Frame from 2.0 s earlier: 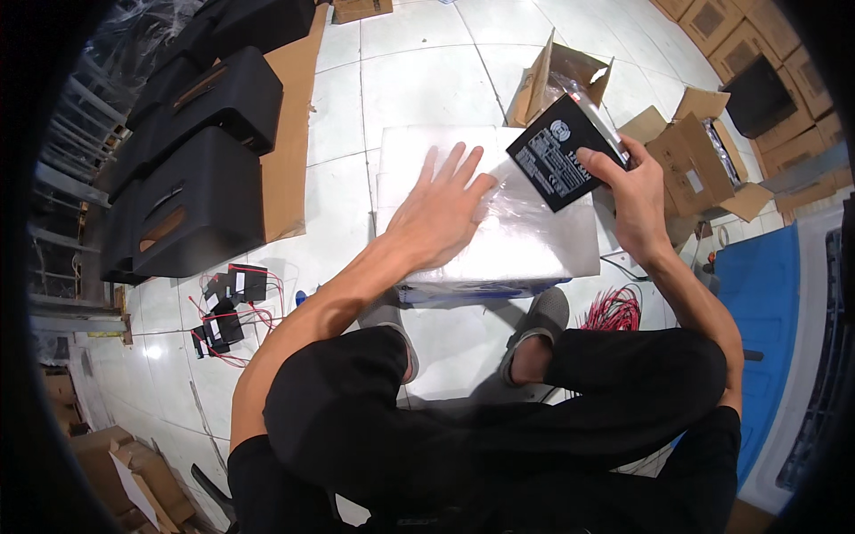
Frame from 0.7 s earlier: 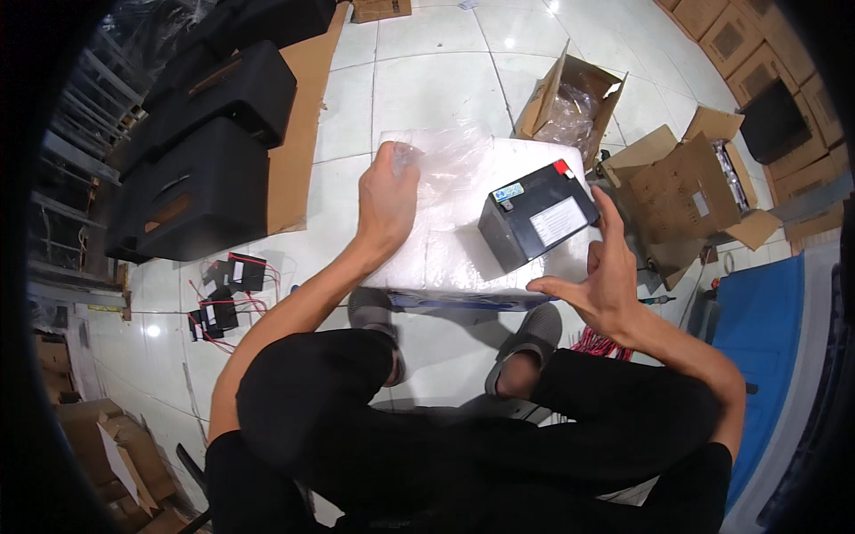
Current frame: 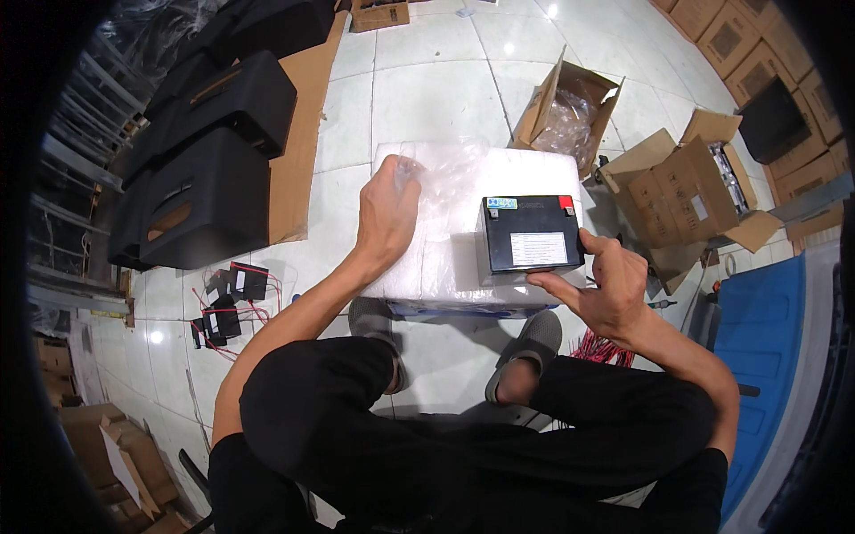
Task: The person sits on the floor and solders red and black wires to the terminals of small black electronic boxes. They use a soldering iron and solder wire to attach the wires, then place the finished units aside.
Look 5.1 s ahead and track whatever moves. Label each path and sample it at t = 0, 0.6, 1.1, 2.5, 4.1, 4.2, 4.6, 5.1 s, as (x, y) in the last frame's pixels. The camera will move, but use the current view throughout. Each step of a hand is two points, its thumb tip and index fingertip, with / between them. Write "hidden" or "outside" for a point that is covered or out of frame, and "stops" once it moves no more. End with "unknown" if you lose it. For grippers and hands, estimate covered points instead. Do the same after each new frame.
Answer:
black battery with red terminal: (530, 236) (528, 239) (528, 239) (528, 239) (528, 239) (528, 239) (511, 226) (456, 192)
clear plastic bag: (444, 174) (445, 175) (428, 152) (596, 38) hidden hidden hidden hidden
left hand: (411, 182)/(411, 172) (413, 183)/(411, 170) (412, 167)/(391, 155) (437, 197)/(428, 185) (462, 206)/(454, 177) (474, 222)/(465, 166) (490, 258)/(479, 179) (429, 223)/(419, 169)
right hand: (533, 284)/(581, 235) (550, 271)/(584, 239) (456, 168)/(455, 114) (606, 44)/(609, 30) (667, 240)/(668, 214) (671, 266)/(675, 241) (677, 374)/(682, 364) (607, 383)/(610, 381)

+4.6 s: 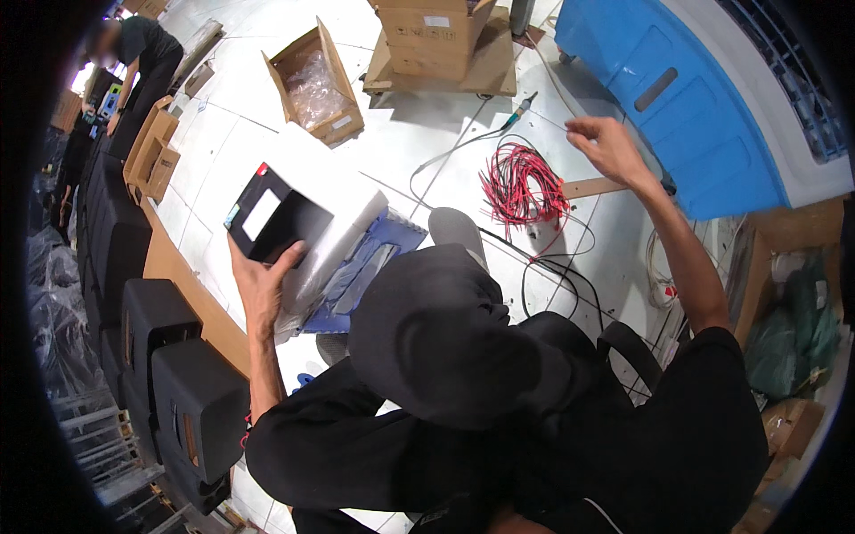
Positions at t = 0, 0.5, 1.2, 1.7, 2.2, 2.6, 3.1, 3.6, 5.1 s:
black battery with red terminal: (275, 218) (248, 236) (248, 236) (248, 234) (247, 231) (236, 231) stops
red and black wire lead: hidden hidden hidden (571, 229) (584, 219) (603, 89) (222, 101) (283, 284) (278, 274)
left hand: (301, 245)/(251, 213) (266, 267)/(235, 245) (266, 264)/(248, 264) (270, 262)/(246, 260) (267, 265)/(228, 249) (147, 240)/(137, 208) (205, 268)/(257, 264) (334, 368)/(320, 365) (248, 246)/(266, 245)
right hand: (570, 136)/(570, 125) (553, 203)/(554, 199) (545, 254)/(542, 251) (556, 259)/(558, 253) (588, 218)/(586, 219) outside unknown

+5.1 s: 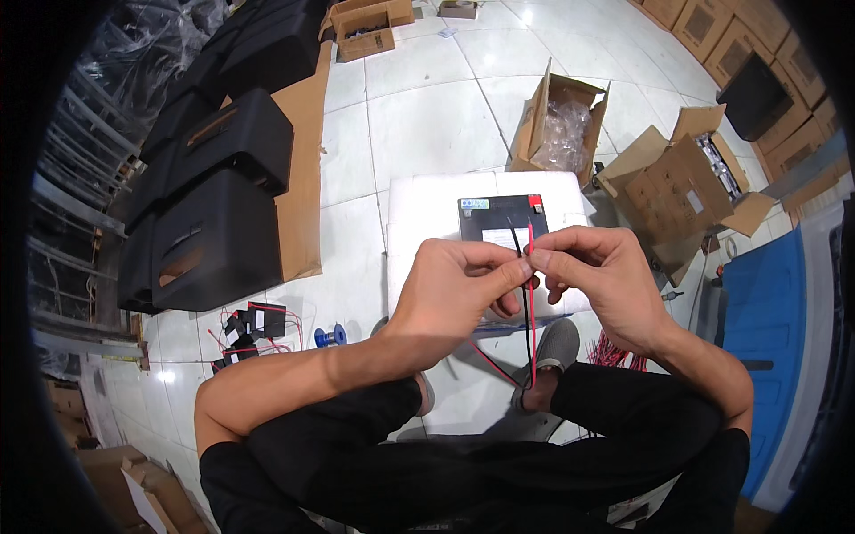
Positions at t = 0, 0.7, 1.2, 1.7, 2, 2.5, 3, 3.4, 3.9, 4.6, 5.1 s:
red and black wire lead: (530, 320) (542, 298) (547, 303) (546, 302) (545, 302) (542, 305) (527, 315) (525, 321) (523, 317) (515, 325) (543, 347)
left hand: (526, 269)/(529, 279) (490, 235)/(474, 240) (499, 254)/(483, 261) (501, 254)/(483, 261) (502, 255)/(484, 260) (503, 259)/(487, 266) (502, 259)/(480, 262) (504, 261)/(484, 262) (499, 255)/(481, 260) (485, 232)/(482, 213) (479, 243)/(483, 216)
right hand: (542, 260)/(533, 264) (570, 220)/(579, 225) (568, 219)/(577, 222) (567, 220)/(576, 223) (567, 217)/(576, 219) (564, 223)/(575, 225) (560, 233)/(559, 213) (562, 254)/(558, 225) (585, 205)/(581, 192) (505, 247)/(509, 237) (506, 230)/(516, 247)

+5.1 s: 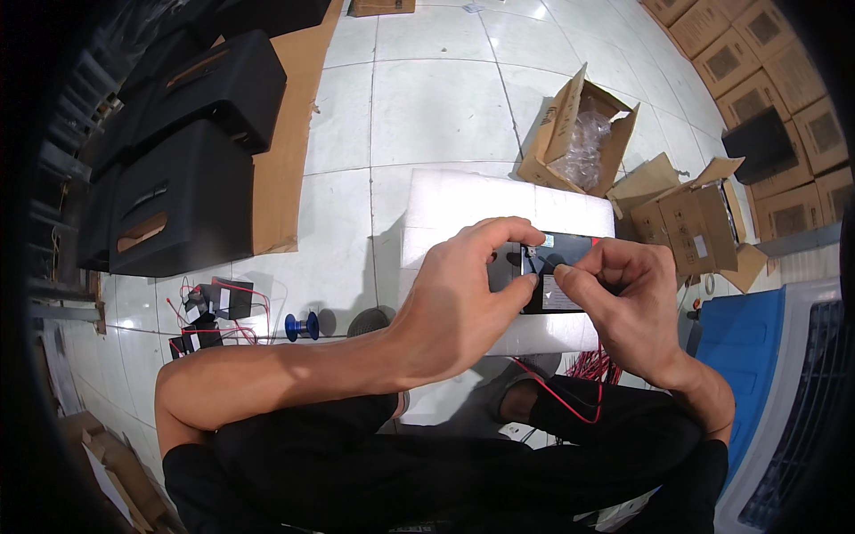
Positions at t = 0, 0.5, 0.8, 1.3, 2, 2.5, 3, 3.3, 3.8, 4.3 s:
red and black wire lead: (585, 407) (591, 391) (594, 398) (586, 389) (568, 377) (559, 378) (539, 368) (543, 386) (545, 384) (568, 368)
left hand: (526, 278)/(529, 243) (525, 279)/(532, 241) (520, 285)/(533, 240) (532, 283)/(534, 235) (531, 283)/(531, 244) (523, 283)/(526, 243) (518, 276)/(526, 246) (526, 271)/(525, 249) (522, 252)/(518, 243) (530, 253)/(507, 231)
right hand: (564, 273)/(568, 292) (566, 266)/(577, 286) (568, 260)/(583, 281) (556, 271)/(572, 285) (556, 278)/(563, 266) (551, 273)/(549, 255) (550, 305)/(549, 269) (555, 324)/(544, 277) (541, 311)/(539, 263) (624, 261)/(617, 239)

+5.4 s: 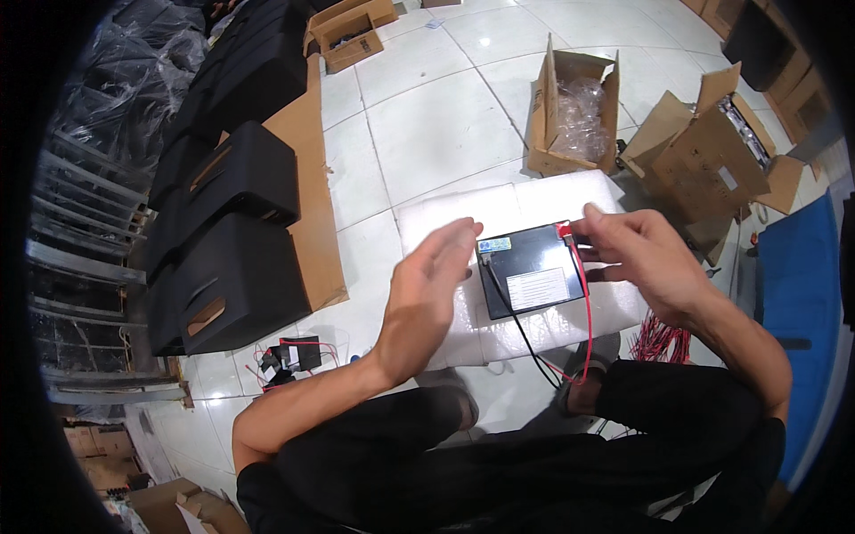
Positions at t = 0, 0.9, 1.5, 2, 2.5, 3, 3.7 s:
black battery with red terminal: (532, 271) (496, 265) (528, 281) stops
teal soldering iron: hidden (700, 276) (722, 284) (814, 278) (812, 241) (803, 192) (674, 224)
blue solder wire spool: (366, 363) (366, 363) (366, 363) (372, 356) (377, 351) (337, 323) (475, 193)
left hand: (462, 237)/(472, 229) (416, 272)/(402, 242) (410, 269)/(388, 223) (325, 279)/(326, 271) (376, 354)/(388, 360) (336, 316)/(341, 315) (488, 229)/(478, 173)
right hand: (587, 214)/(572, 238) (692, 297)/(696, 285) (710, 294)/(715, 283) (805, 267)/(810, 253) (833, 189)/(832, 166) (827, 224)/(819, 202) (714, 200)/(697, 213)

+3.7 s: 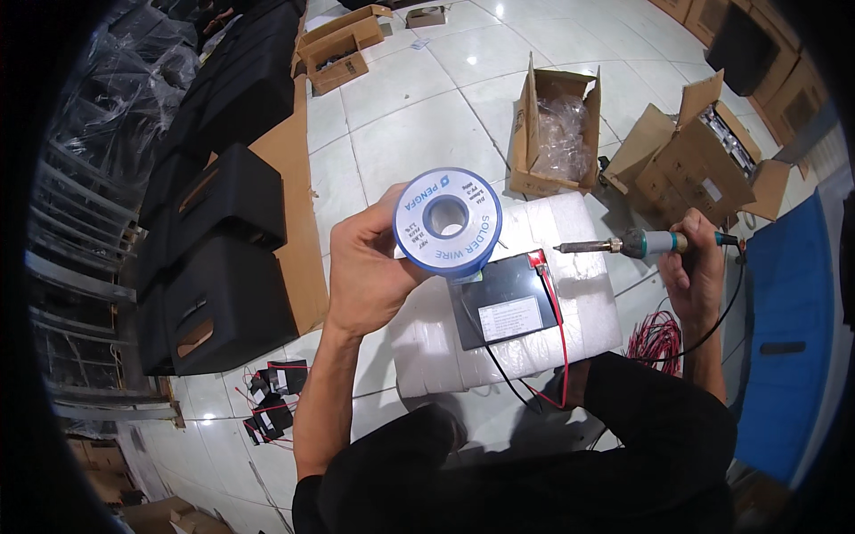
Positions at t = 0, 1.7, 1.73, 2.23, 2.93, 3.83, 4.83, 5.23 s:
teal soldering iron: (655, 243) (750, 201) (750, 202) (749, 178) (754, 163) (676, 215) (651, 240) (652, 241)
blue solder wire spool: (448, 224) (534, 288) (533, 287) (550, 246) (550, 247) (434, 210) (439, 224) (441, 225)
left hand: (461, 260)/(450, 204) (545, 384)/(553, 300) (556, 379)/(558, 298) (575, 338)/(555, 281) (569, 305)/(560, 278) (447, 256)/(447, 213) (447, 274)/(447, 229) (453, 277)/(451, 231)
right hand: (695, 216)/(678, 230) (725, 297)/(750, 292) (722, 306)/(749, 302) (731, 274)/(757, 267) (740, 260)/(760, 236) (714, 188)/(682, 199) (688, 207)/(657, 221) (689, 207)/(658, 220)

